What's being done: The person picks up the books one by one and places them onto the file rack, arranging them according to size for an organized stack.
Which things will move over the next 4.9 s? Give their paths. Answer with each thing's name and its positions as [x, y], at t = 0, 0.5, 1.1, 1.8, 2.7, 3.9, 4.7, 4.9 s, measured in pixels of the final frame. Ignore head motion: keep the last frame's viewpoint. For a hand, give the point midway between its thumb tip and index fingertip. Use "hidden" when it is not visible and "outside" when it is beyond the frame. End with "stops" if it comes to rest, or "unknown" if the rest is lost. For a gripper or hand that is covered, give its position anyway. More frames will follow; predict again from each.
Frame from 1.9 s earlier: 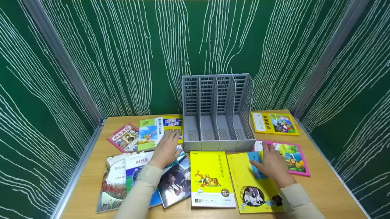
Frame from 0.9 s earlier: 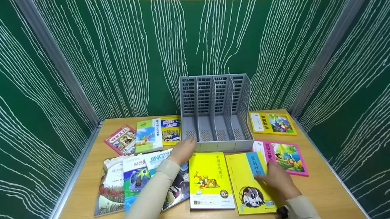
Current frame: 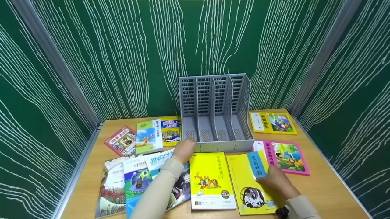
yellow book with blue title label: [253, 182] [253, 181] [255, 179] [257, 166] [254, 150] [225, 144] [213, 148] [212, 148]
left hand: [201, 145] [201, 145] [200, 144] [200, 145] [201, 144] [215, 140] stops
right hand: [270, 176] [271, 168] [270, 167] [273, 155] [269, 140] [242, 136] [230, 140] [229, 141]

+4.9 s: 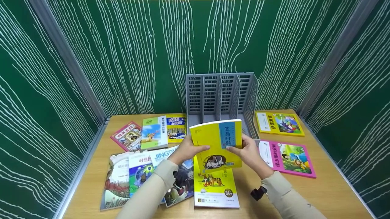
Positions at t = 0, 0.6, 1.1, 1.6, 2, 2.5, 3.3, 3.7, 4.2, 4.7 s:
yellow book with blue title label: [218, 147] [205, 132] [191, 117] [181, 108] [182, 103] [187, 102] [189, 112] stops
left hand: [218, 139] [209, 131] [196, 119] [188, 113] [190, 107] [194, 106] [196, 116] [196, 120] stops
right hand: [235, 140] [239, 139] [243, 139] [246, 139] [246, 139] [248, 143] stops

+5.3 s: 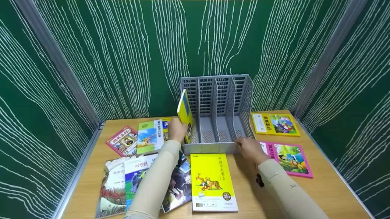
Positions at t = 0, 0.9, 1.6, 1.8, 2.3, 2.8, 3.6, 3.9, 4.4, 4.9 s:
yellow book with tiger illustration: [213, 182] [213, 182] [213, 182] [213, 182] [213, 181] [213, 182] [214, 181] [216, 179] [220, 178] [230, 173]
left hand: [191, 120] [190, 133] [200, 144] stops
right hand: [243, 144] [244, 150] [233, 170] [232, 175] [227, 173] [227, 173] [231, 172] [232, 168] [235, 165] [245, 159]

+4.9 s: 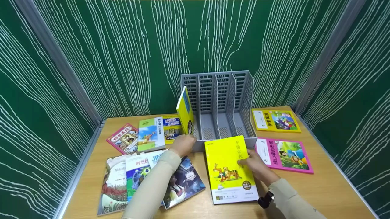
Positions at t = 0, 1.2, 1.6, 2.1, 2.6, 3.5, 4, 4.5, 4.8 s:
yellow book with tiger illustration: [230, 170] [235, 143] [231, 142] [220, 145] [211, 149] [197, 131] [185, 112] [173, 101] [173, 101]
left hand: [200, 141] [200, 141] [207, 135] [212, 137] [213, 140] [199, 125] [184, 111] [173, 104] [177, 104]
right hand: [246, 155] [255, 131] [249, 132] [238, 137] [230, 140] [236, 128] [242, 131] [240, 135] [239, 136]

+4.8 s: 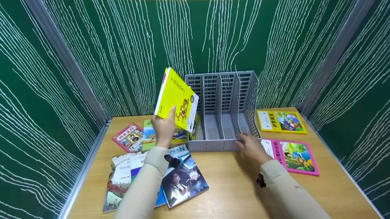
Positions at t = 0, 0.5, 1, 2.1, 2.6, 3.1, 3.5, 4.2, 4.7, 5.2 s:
yellow book with tiger illustration: [177, 101] [187, 106] [192, 111] [195, 110] [195, 111] [191, 112] stops
left hand: [181, 104] [194, 107] [200, 120] [203, 119] [201, 127] [199, 125] [198, 121] [198, 122] [199, 127] [209, 142]
right hand: [244, 137] [244, 139] [243, 138] [243, 139] [244, 139] [244, 139] [244, 139] [244, 138] [260, 134] [273, 148]

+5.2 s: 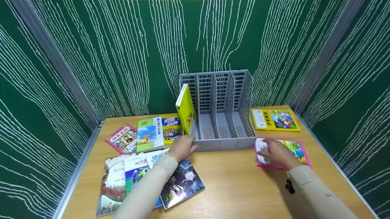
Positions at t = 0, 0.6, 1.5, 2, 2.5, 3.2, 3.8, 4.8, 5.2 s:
pink picture book: [286, 153] [284, 154] [285, 153] [287, 149] [292, 142] [268, 110] [258, 102] [241, 113] [234, 116]
left hand: [204, 141] [201, 141] [202, 141] [201, 142] [201, 142] [204, 142] [204, 128] [226, 129] [229, 129]
right hand: [268, 146] [266, 157] [268, 163] [269, 152] [277, 131] [279, 113] [271, 101] [264, 105] [262, 111]

